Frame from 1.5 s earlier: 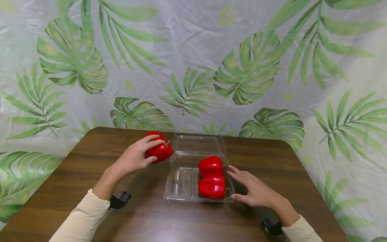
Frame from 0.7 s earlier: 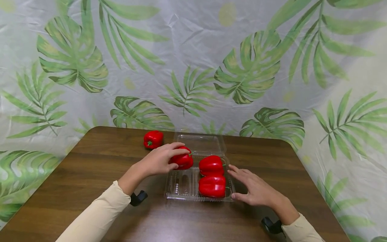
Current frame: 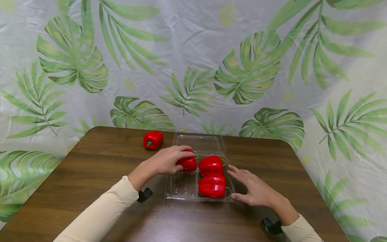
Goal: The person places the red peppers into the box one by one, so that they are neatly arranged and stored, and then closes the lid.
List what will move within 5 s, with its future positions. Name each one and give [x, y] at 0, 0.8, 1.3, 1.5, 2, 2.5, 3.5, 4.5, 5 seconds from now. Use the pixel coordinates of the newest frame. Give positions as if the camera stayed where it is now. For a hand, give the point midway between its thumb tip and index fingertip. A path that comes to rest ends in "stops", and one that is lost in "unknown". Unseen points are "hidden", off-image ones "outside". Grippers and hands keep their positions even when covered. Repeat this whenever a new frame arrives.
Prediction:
left hand: [191, 161] [191, 166] [191, 167] [191, 167] [191, 167] [190, 159] [156, 139] stops

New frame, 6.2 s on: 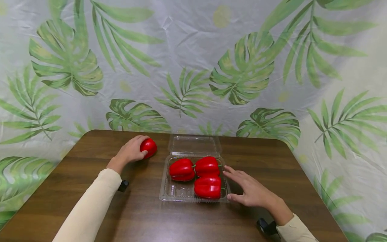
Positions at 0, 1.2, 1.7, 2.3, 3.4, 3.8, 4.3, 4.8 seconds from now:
red bell pepper: [148, 148] [146, 150] [145, 155] [145, 163] [165, 168] [177, 176] [179, 182] [181, 186]
left hand: [151, 143] [151, 146] [150, 152] [149, 158] [173, 166] [183, 175] [186, 179] [188, 185]

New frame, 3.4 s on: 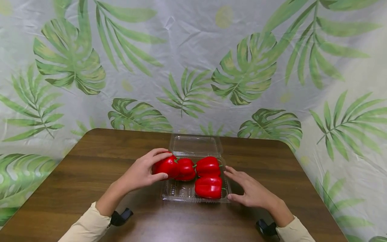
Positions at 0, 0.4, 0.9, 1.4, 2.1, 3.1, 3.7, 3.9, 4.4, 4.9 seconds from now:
red bell pepper: [166, 167] [178, 175] [180, 181] [181, 186] stops
left hand: [173, 165] [184, 174] [187, 179] [189, 184] [190, 184] [172, 160] [171, 153] [171, 150] [172, 139] [172, 141]

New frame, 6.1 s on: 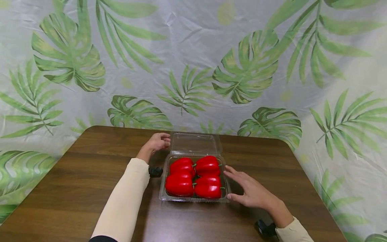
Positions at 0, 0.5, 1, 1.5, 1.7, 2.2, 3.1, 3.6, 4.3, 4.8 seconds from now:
clear plastic clamshell box: [195, 171] [195, 168] [195, 165] [195, 164] [195, 164] [195, 163] [196, 162] [197, 160] [197, 157] [197, 157]
left hand: [174, 140] [174, 134] [174, 132] [174, 132] [174, 132] [174, 131] [174, 129] [172, 122] [174, 116] [174, 117]
right hand: [227, 182] [227, 183] [227, 178] [232, 141] [228, 137] [224, 131] [226, 132] [226, 132] [228, 132] [229, 130]

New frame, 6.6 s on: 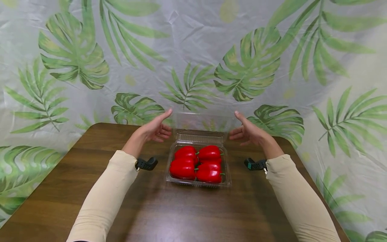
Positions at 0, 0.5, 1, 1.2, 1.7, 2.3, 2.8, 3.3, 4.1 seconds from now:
clear plastic clamshell box: [199, 155] [199, 157] [198, 160] [198, 161] stops
left hand: [175, 121] [173, 128] [172, 139] [171, 143] [171, 156] [171, 167] [172, 178] stops
right hand: [235, 122] [234, 133] [233, 147] [232, 151] [232, 162] [229, 170] [229, 182] stops

